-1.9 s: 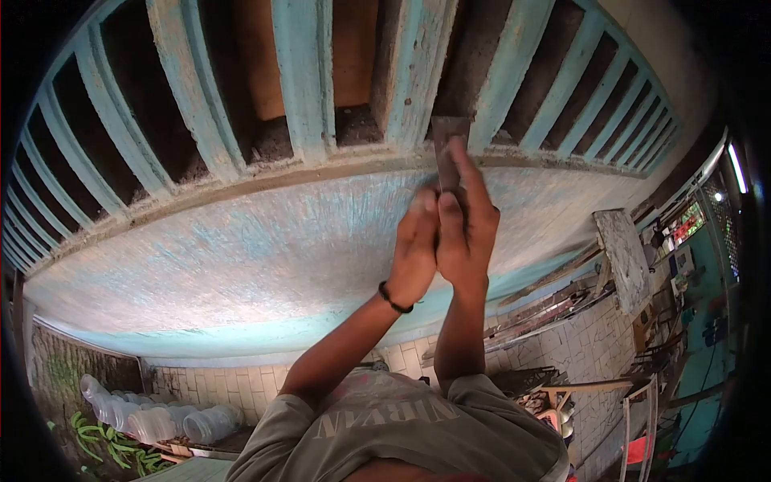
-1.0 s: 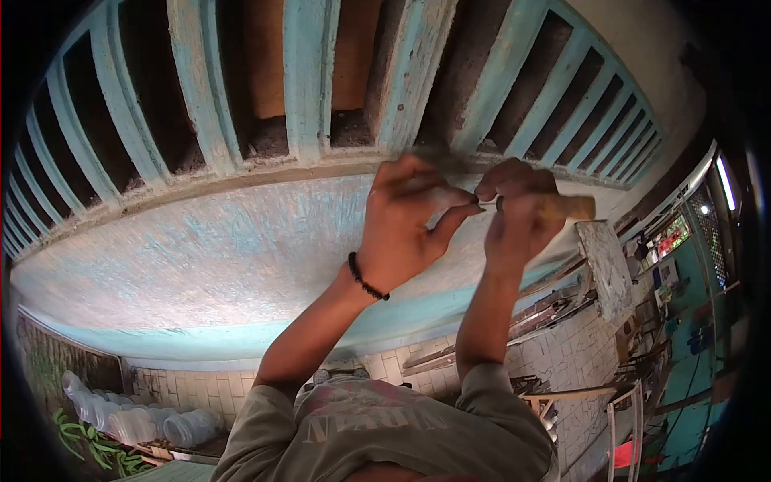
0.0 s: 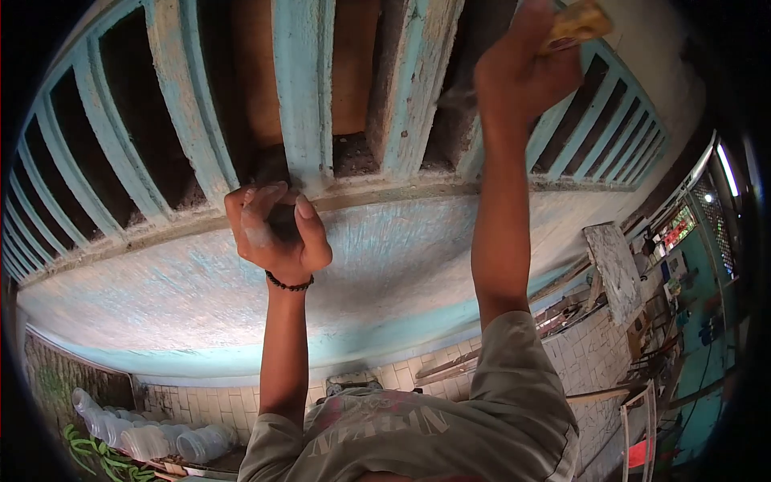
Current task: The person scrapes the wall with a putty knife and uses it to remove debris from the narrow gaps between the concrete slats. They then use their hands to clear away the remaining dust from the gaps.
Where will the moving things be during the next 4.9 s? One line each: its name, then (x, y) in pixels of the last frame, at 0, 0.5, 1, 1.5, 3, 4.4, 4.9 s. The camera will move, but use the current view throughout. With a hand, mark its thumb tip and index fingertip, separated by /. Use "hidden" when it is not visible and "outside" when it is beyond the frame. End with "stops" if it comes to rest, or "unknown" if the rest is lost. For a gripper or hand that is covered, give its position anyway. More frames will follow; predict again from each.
putty knife with yellow handle: (518, 63) (503, 91) (520, 75) (514, 64) (499, 75) (471, 127) (479, 117)
left hand: (301, 199)/(278, 182) (305, 197)/(281, 183) (303, 195)/(288, 184) (305, 193)/(291, 185) (306, 194)/(291, 185) (304, 194)/(293, 188) (304, 194)/(295, 192)
right hand: outside/(525, 39) (519, 33)/(505, 62) (540, 21)/(525, 47) outside/(515, 24) (498, 1)/(500, 28) (457, 84)/(458, 111) (472, 61)/(473, 90)

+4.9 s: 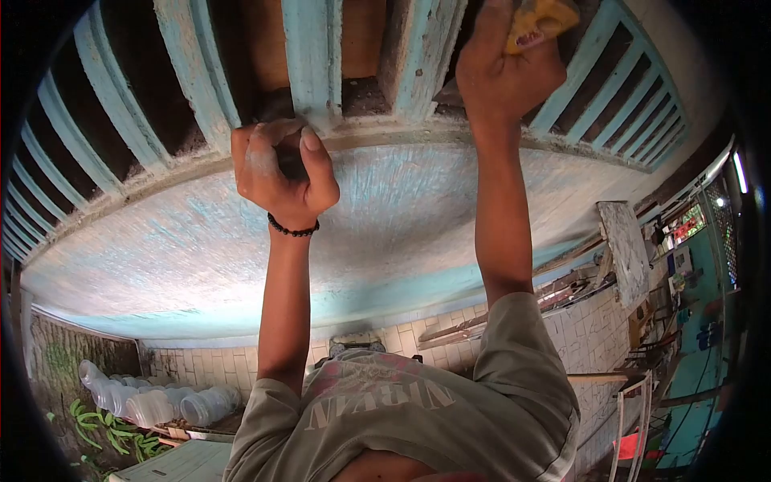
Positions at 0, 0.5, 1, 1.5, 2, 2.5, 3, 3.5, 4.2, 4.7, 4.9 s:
putty knife with yellow handle: (500, 58) (494, 62) (478, 63) (503, 68) (510, 67) (498, 79) (586, 233) (524, 294) (505, 278) (548, 140) (491, 113)
left hand: (309, 129)/(300, 128) (308, 128)/(296, 123) (307, 127)/(293, 121) (306, 128)/(299, 126) (307, 127)/(297, 124) (306, 129)/(295, 126) (326, 132)/(315, 128) (453, 225)/(444, 163) (399, 299)/(401, 278) (409, 292)/(415, 274) (389, 283)/(394, 264)
right hand: (493, 1)/(494, 32) (499, 6)/(498, 34) (468, 7)/(472, 29) (502, 12)/(498, 36) (507, 18)/(502, 50) (491, 30)/(487, 62) (626, 240)/(592, 226) (526, 296)/(528, 295) (511, 277)/(523, 276) (551, 122)/(577, 114) (483, 96)/(513, 94)

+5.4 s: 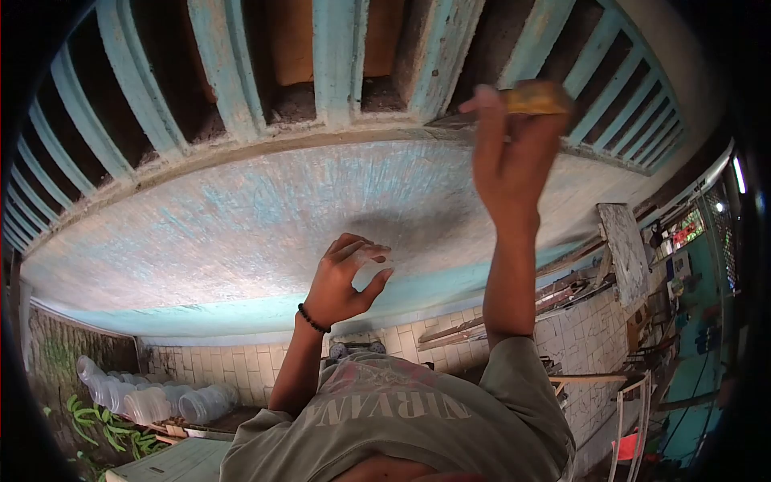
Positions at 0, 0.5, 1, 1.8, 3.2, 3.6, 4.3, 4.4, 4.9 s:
putty knife with yellow handle: (492, 108) (492, 124) (501, 126) (476, 122) (470, 130) (474, 134) (520, 133) (504, 123) (527, 129)
left hand: (384, 271)/(388, 253) (394, 268)/(400, 250) (375, 266)/(379, 246) (370, 275)/(374, 251) (371, 279)/(373, 259) (369, 279)/(370, 261) stops
right hand: (487, 92)/(515, 89) (483, 116)/(508, 107) (465, 120)/(513, 106) (464, 116)/(492, 109) (455, 127)/(489, 118) (457, 126)/(492, 121) (515, 119)/(537, 117) (506, 111)/(528, 109) (524, 112)/(542, 108)

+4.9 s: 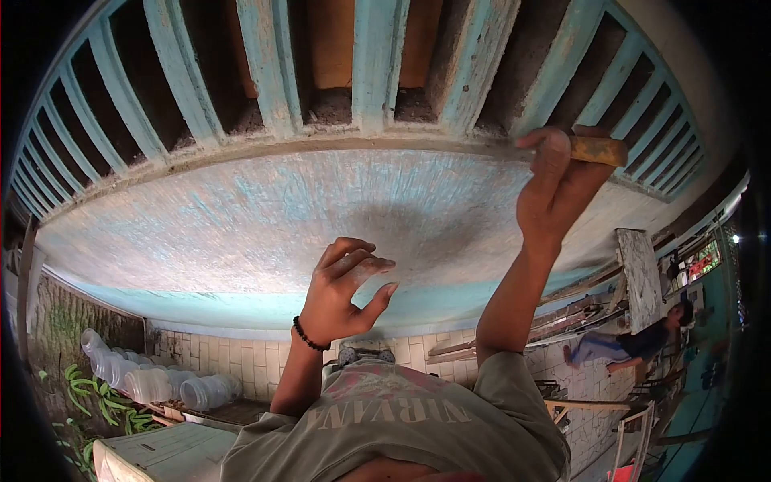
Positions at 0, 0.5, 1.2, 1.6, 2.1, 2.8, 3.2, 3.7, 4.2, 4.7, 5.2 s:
putty knife with yellow handle: (548, 147) (537, 149) (525, 218) (497, 184) (472, 184) (448, 186) (447, 182) (448, 178) (446, 178) (448, 178) (445, 184)
left hand: (388, 284)/(390, 267) (393, 288)/(394, 272) (513, 276)/(518, 254) (551, 232)/(529, 201) (520, 207)/(493, 191) (517, 204)/(499, 191) (518, 205)/(503, 188) (523, 199)/(502, 184) (517, 204)/(501, 186) (518, 203)/(500, 184) (514, 209)/(493, 189)
right hand: (546, 130)/(563, 127) (535, 136)/(550, 132) (541, 251)/(552, 244) (500, 235)/(522, 225) (452, 212)/(475, 200) (434, 208)/(438, 198) (434, 210)/(431, 203) (434, 206)/(430, 203) (432, 205)/(427, 203) (435, 204)/(429, 206) (435, 211)/(429, 207)

